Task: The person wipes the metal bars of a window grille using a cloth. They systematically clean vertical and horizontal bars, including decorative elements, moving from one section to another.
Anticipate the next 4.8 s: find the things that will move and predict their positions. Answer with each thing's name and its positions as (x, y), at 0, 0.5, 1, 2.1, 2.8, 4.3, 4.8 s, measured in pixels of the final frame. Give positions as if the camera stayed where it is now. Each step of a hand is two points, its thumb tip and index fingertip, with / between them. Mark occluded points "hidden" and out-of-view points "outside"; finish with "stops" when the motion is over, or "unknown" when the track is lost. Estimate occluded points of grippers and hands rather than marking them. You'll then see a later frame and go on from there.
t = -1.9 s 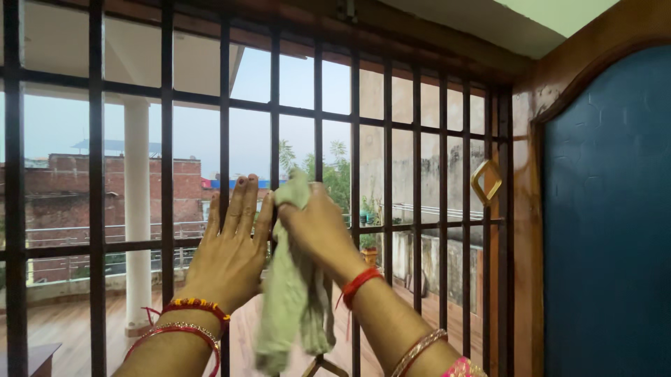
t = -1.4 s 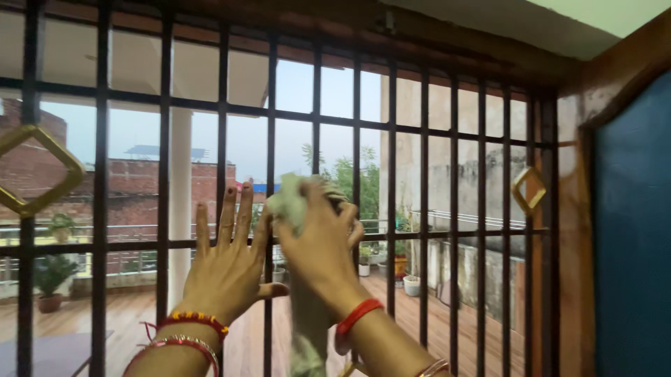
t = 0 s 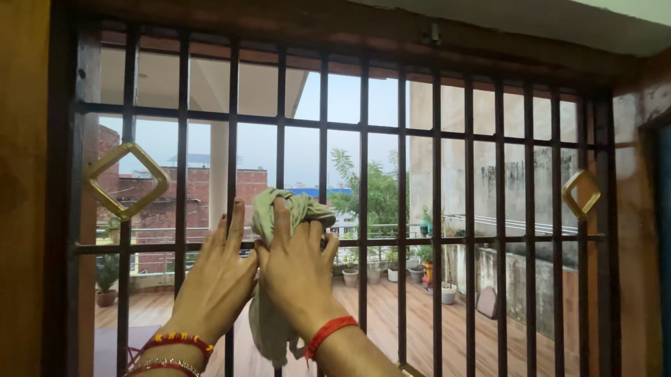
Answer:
light green cloth: (278, 236) (285, 278) (262, 245) (235, 313) (161, 264) (239, 255) (257, 279)
left hand: (253, 263)/(258, 238) (252, 297)/(226, 222) (256, 300)/(240, 236) (188, 323)/(175, 251) (132, 315)/(122, 311) (221, 299)/(183, 270) (227, 324)/(236, 333)
right hand: (257, 247)/(282, 199) (278, 231)/(302, 211) (258, 253)/(252, 208) (213, 273)/(208, 232) (152, 302)/(137, 293) (243, 301)/(208, 261) (257, 323)/(231, 288)

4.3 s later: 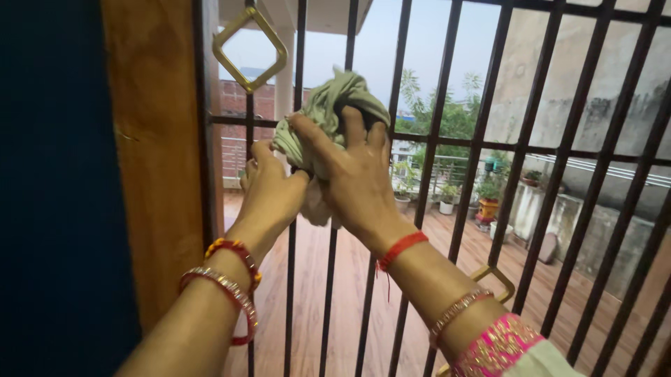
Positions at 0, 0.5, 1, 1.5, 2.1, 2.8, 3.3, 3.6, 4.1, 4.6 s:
light green cloth: (327, 120) (341, 152) (330, 170) (365, 147) (354, 190) (425, 180) (490, 186) (493, 198) (552, 184) (533, 233)
left hand: (304, 171)/(268, 137) (307, 196)/(315, 207) (297, 194)/(303, 189) (318, 186)/(286, 172) (329, 208)/(308, 184) (400, 197)/(376, 184) (453, 214)/(453, 164) (475, 222)/(471, 180) (517, 209)/(514, 175) (501, 239)/(513, 206)
right hand: (328, 171)/(297, 120) (338, 197)/(316, 157) (332, 237)/(310, 183) (369, 198)/(353, 154) (351, 245)/(338, 202) (409, 221)/(408, 178) (454, 234)/(462, 178) (477, 238)/(477, 191) (520, 239)/(515, 186) (514, 262)/(513, 205)

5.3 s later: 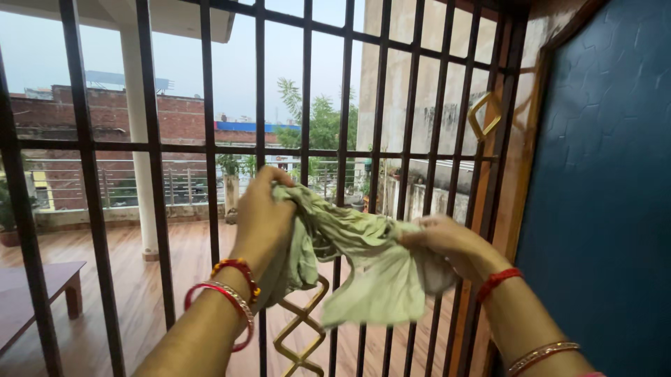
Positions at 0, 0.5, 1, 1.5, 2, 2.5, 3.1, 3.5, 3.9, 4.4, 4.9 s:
light green cloth: (351, 246) (347, 234) (350, 260) (378, 242) (371, 278) (370, 281) (401, 274) (419, 231) (415, 266) (446, 238) (438, 264)
left hand: (288, 200)/(287, 183) (328, 203)/(325, 184) (329, 245)/(323, 220) (377, 196)/(359, 183) (363, 236)/(354, 210) (373, 214)/(376, 180) (374, 206)/(406, 177) (383, 224)/(401, 189) (380, 228)/(400, 200) (388, 234)/(428, 210) (394, 256)/(427, 233)
right hand: (398, 239)/(401, 246) (346, 196)/(352, 163) (348, 239)/(342, 213) (377, 203)/(393, 173) (374, 227)/(392, 204) (377, 227)/(394, 212) (422, 223)/(421, 223) (413, 211)/(422, 186) (413, 273)/(416, 263) (438, 202)/(436, 184) (433, 263)/(429, 248)

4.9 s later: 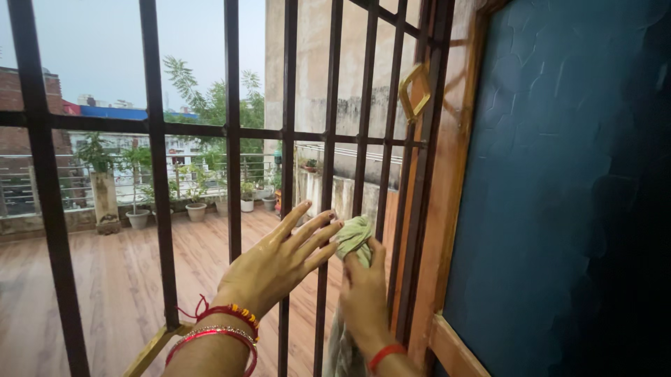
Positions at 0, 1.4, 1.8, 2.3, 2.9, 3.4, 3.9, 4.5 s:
light green cloth: (350, 267) (388, 254) (404, 255) (398, 241) (412, 240) (402, 271) (375, 276) (366, 343)
left hand: (303, 267)/(338, 237) (361, 241)/(392, 205) (364, 236)/(378, 204) (348, 258)/(390, 209) (353, 274)/(385, 218) (364, 288)/(388, 217) (363, 265)/(378, 218) (369, 244)/(362, 233)
right hand: (346, 266)/(341, 251) (382, 249)/(390, 226) (412, 193)/(419, 180) (395, 233)/(397, 209) (395, 175)/(416, 169) (389, 261)/(399, 248) (383, 240)/(370, 236) (363, 320)/(377, 305)

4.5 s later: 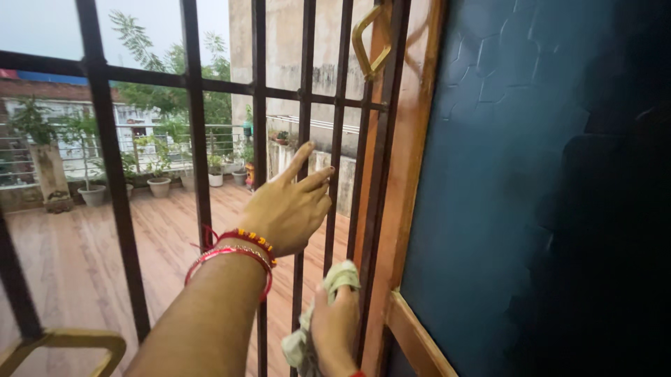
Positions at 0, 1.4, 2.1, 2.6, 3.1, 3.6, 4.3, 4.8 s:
light green cloth: (323, 309) (248, 290) (203, 279) (214, 330) (119, 324) outside outside (111, 344)
left hand: (317, 213)/(313, 202) (175, 319)/(173, 255) (151, 338)/(160, 290) (133, 369)/(173, 313) (66, 360)/(59, 301) (40, 372)/(43, 306) (90, 376)/(55, 303) outside/(80, 346)
right hand: (319, 287)/(335, 272) (226, 280)/(238, 261) (177, 295)/(181, 272) (205, 337)/(199, 313) (110, 354)/(106, 319) (111, 304)/(101, 298) (124, 321)/(134, 297) (106, 360)/(91, 340)

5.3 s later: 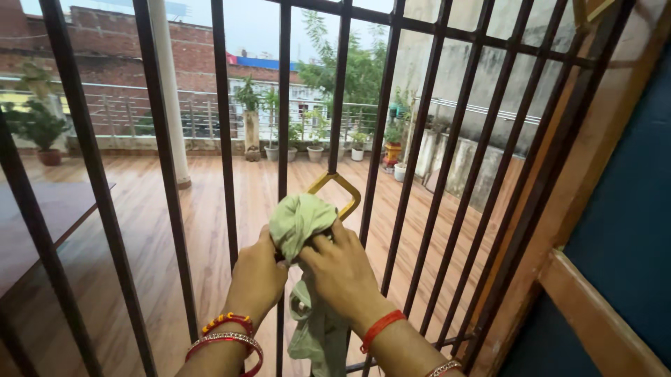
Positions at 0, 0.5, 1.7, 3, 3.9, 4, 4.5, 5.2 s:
light green cloth: (306, 257) (308, 280) (290, 201) (217, 259) (123, 287) (121, 304) (96, 316) outside
left hand: (285, 258)/(279, 230) (267, 251)/(260, 240) (288, 236)/(282, 224) (190, 289)/(184, 263) (65, 279)/outside (63, 287)/(3, 262) (101, 354)/(100, 331) outside
right hand: (311, 266)/(299, 248) (319, 262)/(308, 241) (282, 203)/(285, 173) (213, 259)/(201, 236) (108, 253)/(89, 230) (112, 272)/(93, 253) (79, 272)/(69, 257) outside/(30, 371)

